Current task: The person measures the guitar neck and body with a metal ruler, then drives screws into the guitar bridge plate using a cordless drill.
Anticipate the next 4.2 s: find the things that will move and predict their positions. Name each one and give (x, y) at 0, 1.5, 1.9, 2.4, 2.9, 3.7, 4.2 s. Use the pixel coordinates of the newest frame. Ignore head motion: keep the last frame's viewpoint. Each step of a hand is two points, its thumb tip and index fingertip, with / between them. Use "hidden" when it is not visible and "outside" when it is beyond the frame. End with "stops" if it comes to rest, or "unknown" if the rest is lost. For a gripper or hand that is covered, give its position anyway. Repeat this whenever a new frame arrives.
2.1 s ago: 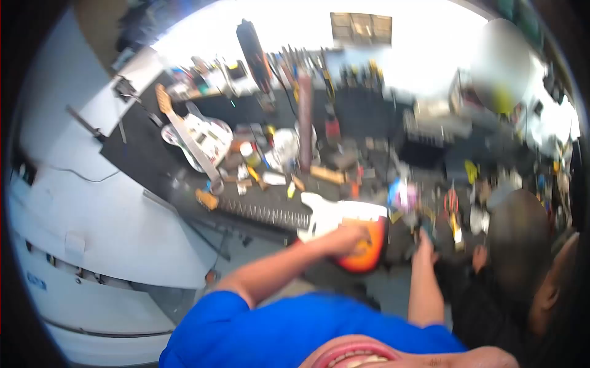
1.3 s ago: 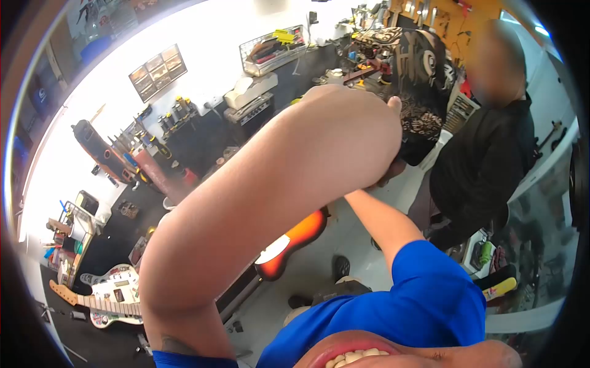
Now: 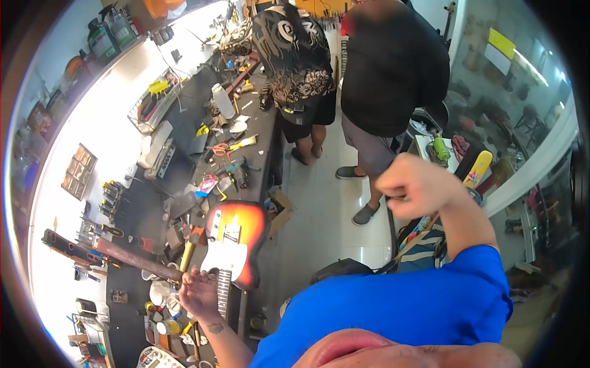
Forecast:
left hand: (184, 286)/(190, 284) (194, 278)/(199, 273) (178, 269)/(185, 267) (211, 271)/(223, 267) (185, 281)/(191, 278) (263, 258)/(267, 257) (241, 257)/(244, 259)
right hand: (398, 206)/(410, 191) (350, 261)/(357, 255) (354, 265)/(360, 260) (268, 173)/(278, 163) (329, 239)/(337, 234) (336, 267)/(339, 269) (350, 277)/(359, 276)

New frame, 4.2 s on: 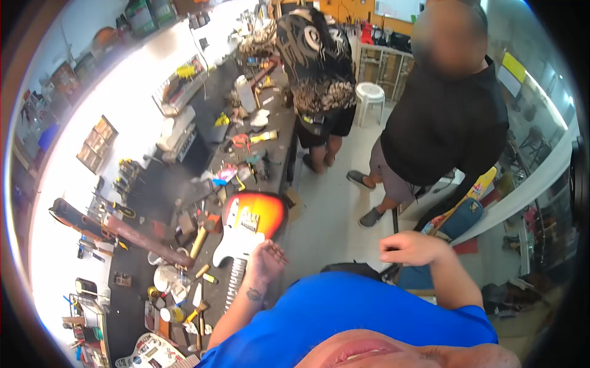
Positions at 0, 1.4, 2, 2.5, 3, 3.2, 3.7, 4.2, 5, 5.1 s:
left hand: (268, 243)/(270, 245) (279, 253)/(284, 252) (291, 244)/(296, 243) (208, 245)/(217, 233) (205, 243)/(215, 240) (202, 242)/(212, 238) (240, 267)/(240, 262) (193, 287)/(195, 278) outside outside
right hand: (382, 259)/(388, 260) (283, 123)/(303, 109) (299, 150)/(305, 135) (395, 230)/(400, 235) (336, 247)/(342, 245) (320, 210)/(324, 215) (286, 86)/(290, 85) (196, 228)/(186, 239) (300, 314)/(293, 309) (309, 290)/(305, 285)

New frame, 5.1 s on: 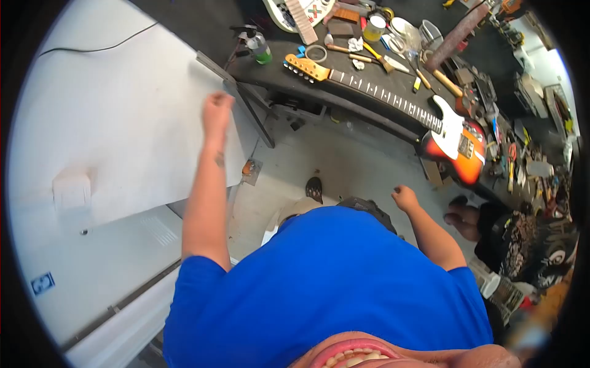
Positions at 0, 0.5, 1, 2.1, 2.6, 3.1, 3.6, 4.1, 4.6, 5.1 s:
long metal ruler: (216, 68) (231, 80) (263, 130) (448, 241) (451, 234) (469, 207) (439, 146) (433, 131) (434, 128) (437, 124)
left hand: (232, 97)/(225, 94) (224, 68)/(220, 73) (123, 50)/(141, 39) (339, 116)/(341, 108) (414, 219)/(423, 205) (394, 162)/(403, 150) (392, 125)/(399, 115) (394, 120)/(400, 110) (408, 124)/(414, 114) (417, 124)/(422, 115)
right hand: (393, 193)/(396, 189) (394, 238)/(395, 240) (325, 173)/(336, 141) (443, 245)/(454, 240) (438, 234)/(448, 225) (474, 223)/(494, 219) (383, 258)/(381, 261) (401, 241)/(399, 244) (406, 228)/(406, 229) (453, 186)/(454, 184)

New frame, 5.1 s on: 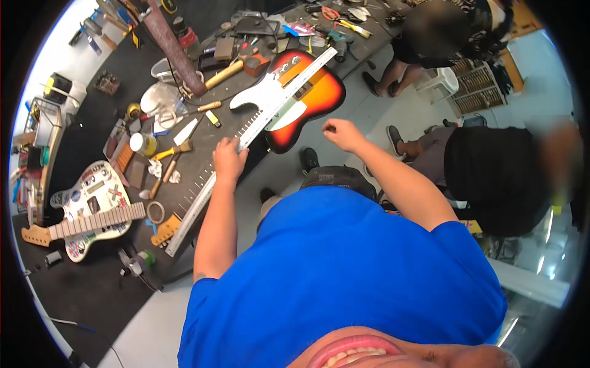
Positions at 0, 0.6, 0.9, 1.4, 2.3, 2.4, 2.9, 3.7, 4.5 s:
long metal ruler: (251, 134) (244, 131) (245, 129) (259, 117) (364, 142) (484, 141) (276, 109) (285, 131) (295, 113)
left hand: (246, 150)/(239, 139) (247, 136)/(240, 124) (248, 134)/(238, 122) (231, 173)/(221, 175) unknown
right hand: (326, 134)/(325, 129) (314, 74)/(301, 67) (317, 68)/(308, 63) (328, 62)/(321, 56) (323, 99)/(319, 88) (332, 101)/(331, 91) (359, 53)/(352, 35) (328, 97)/(316, 89) (333, 98)/(323, 86)

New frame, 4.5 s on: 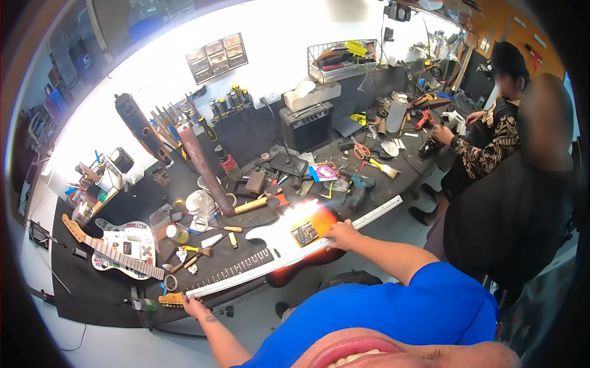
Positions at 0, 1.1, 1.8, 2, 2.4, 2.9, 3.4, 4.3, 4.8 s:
long metal ruler: (293, 258) (275, 254) (296, 269) (307, 276) (314, 271) (318, 272) (283, 270) (256, 269) (254, 268)
teal cordless drill: (359, 187) (359, 187) (360, 186) (360, 186) (358, 175) (353, 171) (343, 166) stops
left hand: (191, 295)/(185, 292) (179, 295)/(183, 294) (235, 283)/(249, 279) (254, 283)/(268, 280) (265, 283)/(279, 279) (256, 286)/(268, 282) (237, 278)/(251, 272) (191, 296)/(187, 298) (189, 297)/(186, 299)
right hand: (329, 250)/(323, 238) (306, 248)/(306, 235) (347, 198)/(359, 196) (355, 188)/(355, 195) (348, 182)/(356, 182) (347, 176)/(355, 173) (309, 269)/(296, 256) (302, 251)/(292, 245) (299, 252)/(289, 246)

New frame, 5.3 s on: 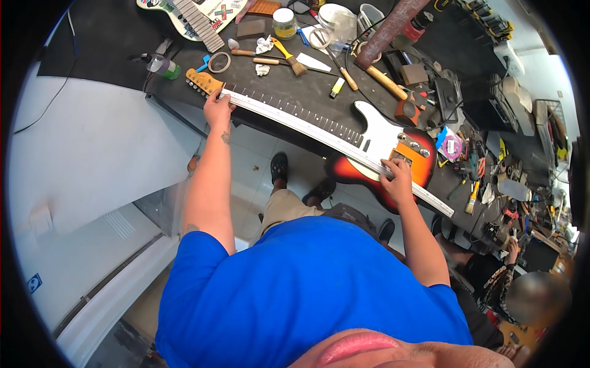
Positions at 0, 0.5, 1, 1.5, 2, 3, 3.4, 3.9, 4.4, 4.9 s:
long metal ruler: (336, 143) (352, 150) (353, 148) (350, 146) (349, 146) (352, 147) (356, 149) (363, 152) stops
right hand: (384, 176)/(384, 162) (386, 176)/(385, 163) (387, 174)/(387, 160) (386, 174)/(387, 159) (386, 174)/(387, 158) (387, 174)/(387, 159) (392, 175)/(400, 157) (404, 184)/(412, 173) stops

